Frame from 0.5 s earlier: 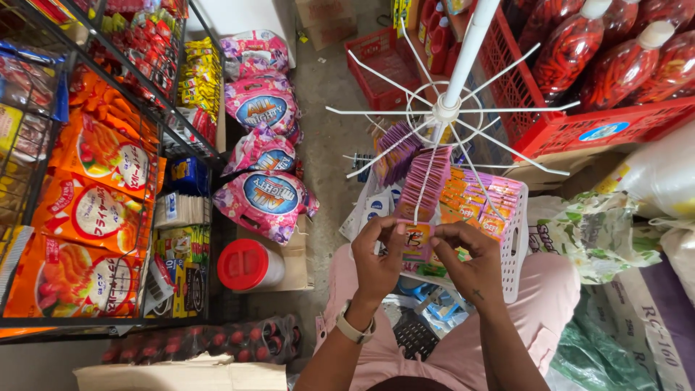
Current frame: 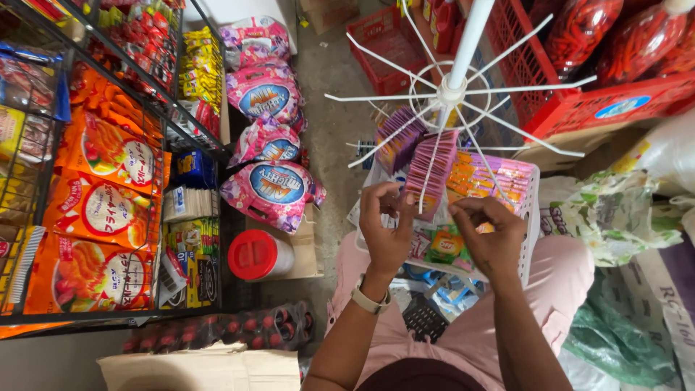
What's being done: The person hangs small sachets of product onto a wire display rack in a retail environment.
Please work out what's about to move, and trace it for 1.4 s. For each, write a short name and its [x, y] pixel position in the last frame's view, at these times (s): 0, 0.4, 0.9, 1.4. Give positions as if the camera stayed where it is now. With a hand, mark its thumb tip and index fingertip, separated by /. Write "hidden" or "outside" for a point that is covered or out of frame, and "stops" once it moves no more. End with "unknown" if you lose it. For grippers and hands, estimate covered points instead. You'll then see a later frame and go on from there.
orange and green sachet: [445, 245] [445, 245] [449, 231] [460, 235]
left hand: [413, 196]/[402, 189] [470, 253]/[461, 235] [428, 240]/[428, 231] [430, 240]/[436, 230]
right hand: [453, 209]/[457, 205] [509, 216]/[513, 207] [460, 250]/[470, 246] [479, 257]/[484, 255]

